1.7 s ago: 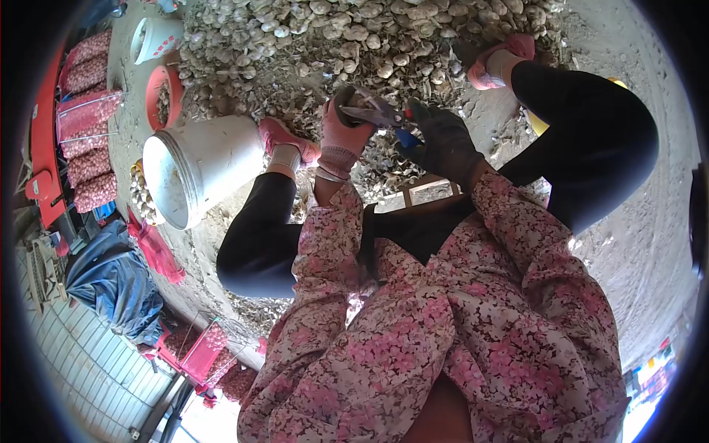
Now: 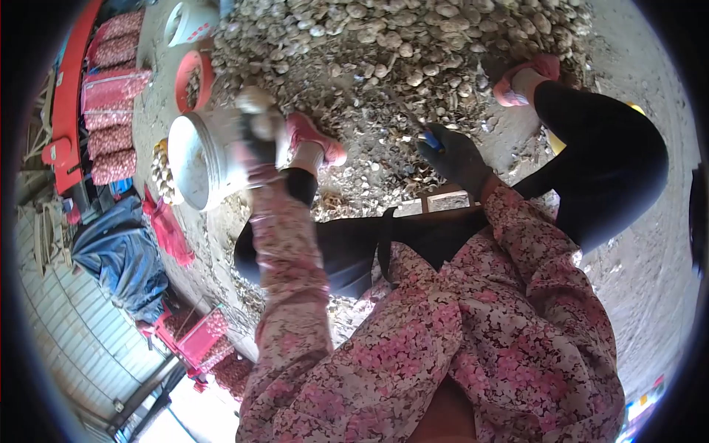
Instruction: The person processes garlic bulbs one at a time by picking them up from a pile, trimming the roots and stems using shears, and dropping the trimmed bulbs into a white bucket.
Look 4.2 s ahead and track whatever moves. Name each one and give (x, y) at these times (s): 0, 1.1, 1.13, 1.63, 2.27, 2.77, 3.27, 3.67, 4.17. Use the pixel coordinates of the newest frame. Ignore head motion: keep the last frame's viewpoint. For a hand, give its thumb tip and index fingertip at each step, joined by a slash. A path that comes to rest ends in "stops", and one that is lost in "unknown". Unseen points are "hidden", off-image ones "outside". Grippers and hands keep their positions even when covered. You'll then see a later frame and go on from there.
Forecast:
shears with red and blue handles: (421, 130) (436, 101) (436, 102) (461, 107) (440, 105) (427, 133) (425, 131) (452, 111) (428, 128)
small garlic bulb: hidden (405, 73) (408, 76) (376, 99) (395, 84) (390, 128) (388, 131) (357, 121) hidden
garlic bulb: hidden hidden hidden hidden (400, 57) (393, 98) (389, 104) (351, 94) (393, 105)
left hand: (260, 115)/(254, 105) (407, 81)/(399, 65) (412, 84)/(404, 67) (376, 87)/(378, 85) (396, 69)/(401, 61) (384, 109)/(394, 99) (382, 108)/(395, 102) (333, 104)/(342, 93) (398, 119)/(388, 96)
right hand: (422, 145)/(427, 131) (430, 122)/(442, 111) (429, 123)/(441, 111) (445, 112)/(443, 123) (428, 119)/(432, 117) (419, 153)/(424, 136) (416, 153)/(421, 131) (439, 124)/(441, 118) (439, 149)/(448, 114)

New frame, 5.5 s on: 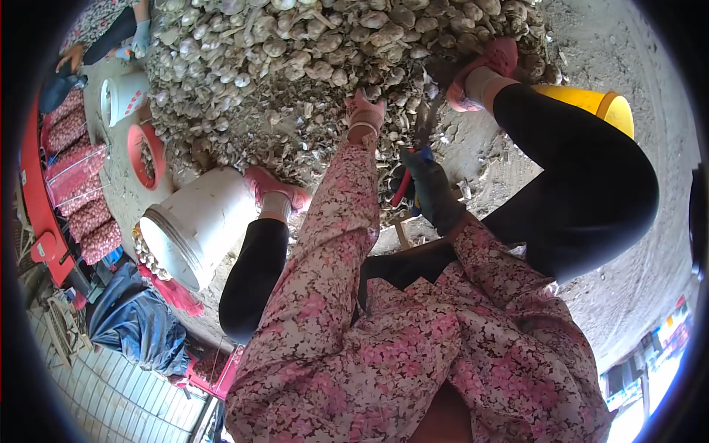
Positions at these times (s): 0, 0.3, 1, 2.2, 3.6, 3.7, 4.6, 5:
shears with red and blue handles: (422, 140) (402, 150) (378, 182) (396, 181) (367, 185) (364, 197) (393, 143) (395, 133)
garlic bulb: hidden (352, 102) (353, 170) (328, 174) (319, 200) (326, 214) hidden hidden
garlic bulb: hidden hidden hidden hidden (311, 178) (320, 192) hidden hidden
left hand: (379, 95)/(359, 90) (351, 102)/(354, 100) (347, 170)/(362, 157) (325, 161)/(338, 164) (309, 175)/(328, 181) (310, 190)/(334, 191) (299, 104)/(293, 95) (337, 86)/(334, 80)
right hand: (405, 151)/(404, 161) (387, 170)/(398, 162) (384, 199)/(395, 170) (385, 208)/(383, 198) (364, 213)/(366, 179) (362, 226)/(358, 192) (381, 160)/(378, 171) (383, 158)/(394, 147)

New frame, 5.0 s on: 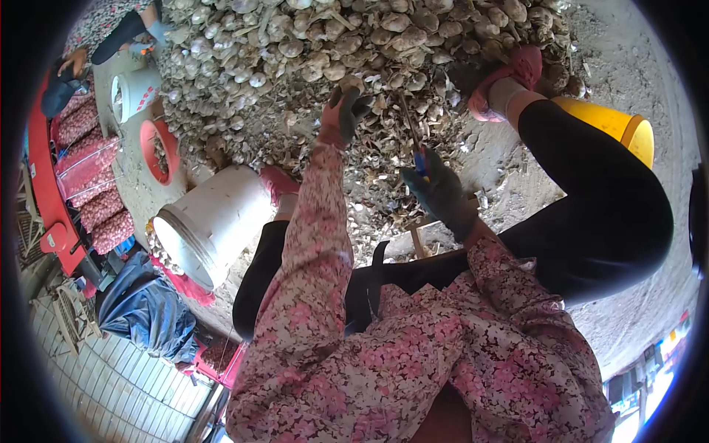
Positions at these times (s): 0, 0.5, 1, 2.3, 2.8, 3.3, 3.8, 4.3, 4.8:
shears with red and blue handles: (417, 146) (416, 170) (420, 154) (391, 214) (396, 199) (398, 216) (398, 213) (406, 197) (400, 225)
garlic bulb: (351, 85) (229, 204) hidden hidden hidden hidden hidden hidden hidden
garlic bulb: hidden hidden hidden (343, 193) (354, 189) (349, 192) (354, 196) (352, 198) (360, 226)
left hand: (356, 92)/(353, 85) (227, 215)/(227, 202) (269, 144)/(264, 139) (352, 208)/(339, 178) (363, 201)/(356, 178) (357, 204)/(348, 185) (368, 208)/(353, 184) (365, 210)/(350, 189) (363, 234)/(368, 229)
right hand: (403, 173)/(415, 159) (401, 194)/(414, 174) (406, 171)/(409, 180) (404, 237)/(411, 201) (402, 217)/(408, 204) (409, 236)/(415, 204) (411, 235)/(414, 201) (409, 213)/(417, 200) (400, 249)/(409, 226)

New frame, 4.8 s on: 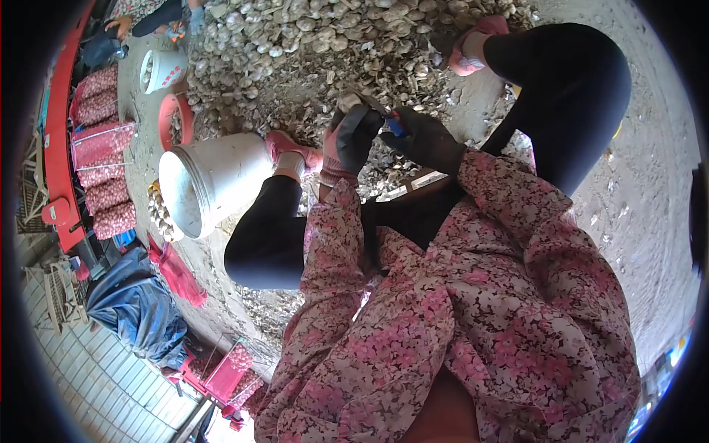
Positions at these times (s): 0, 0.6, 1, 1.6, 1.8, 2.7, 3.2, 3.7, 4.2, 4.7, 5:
shears with red and blue handles: (387, 115) (447, 78) (449, 72) (385, 88) (393, 92) (428, 69) (406, 72) (375, 104) (386, 95) (392, 114) (409, 87)
garlic bulb: (349, 103) hidden hidden (314, 91) (248, 127) hidden hidden hidden hidden hidden hidden
garlic bulb: hidden hidden hidden (297, 84) (231, 123) hidden hidden hidden hidden hidden hidden
garlic bulb: hidden hidden hidden hidden hidden hidden (368, 63) (345, 96) (350, 95) stops
left hand: (351, 111)/(356, 109) (409, 62)/(405, 65) (428, 80)/(398, 63) (281, 90)/(301, 73) (216, 135)/(232, 112) (408, 47)/(408, 37) (363, 62)/(362, 59) (359, 106)/(340, 86) (359, 101)/(357, 92) (337, 96)/(348, 87) (329, 73)/(350, 70)
right hand: (387, 138)/(395, 120) (429, 80)/(420, 94) (431, 73)/(427, 83) (384, 107)/(394, 81) (383, 110)/(393, 90) (407, 77)/(413, 85) (391, 84)/(402, 77) (389, 124)/(392, 89) (388, 112)/(398, 114) (385, 132)/(391, 127) (406, 80)/(391, 100)

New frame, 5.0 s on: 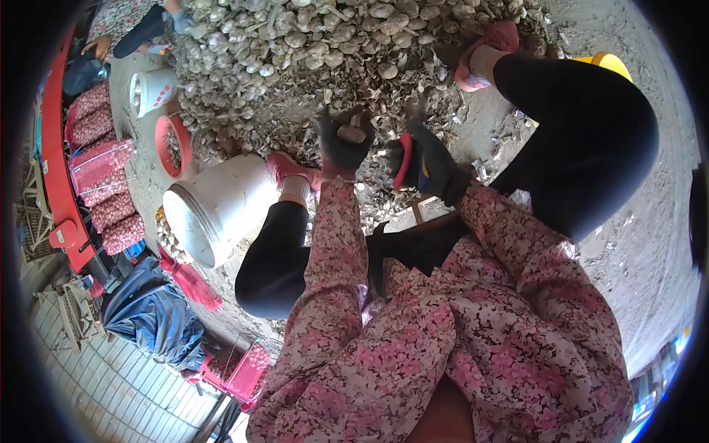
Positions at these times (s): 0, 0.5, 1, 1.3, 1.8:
shears with red and blue handles: (414, 130) (410, 102) (389, 118) (385, 151) (398, 164)
garlic bulb: hidden (387, 68) (349, 104) (343, 139) (355, 156)
left hand: (325, 113)/(348, 107) (394, 79)/(372, 69) (362, 114)/(342, 92) (352, 149)/(333, 129) (369, 168)/(355, 149)
right hand: (410, 121)/(395, 145) (397, 118)/(400, 122) (408, 144)/(416, 104) (404, 175)/(405, 134) (411, 178)/(413, 160)

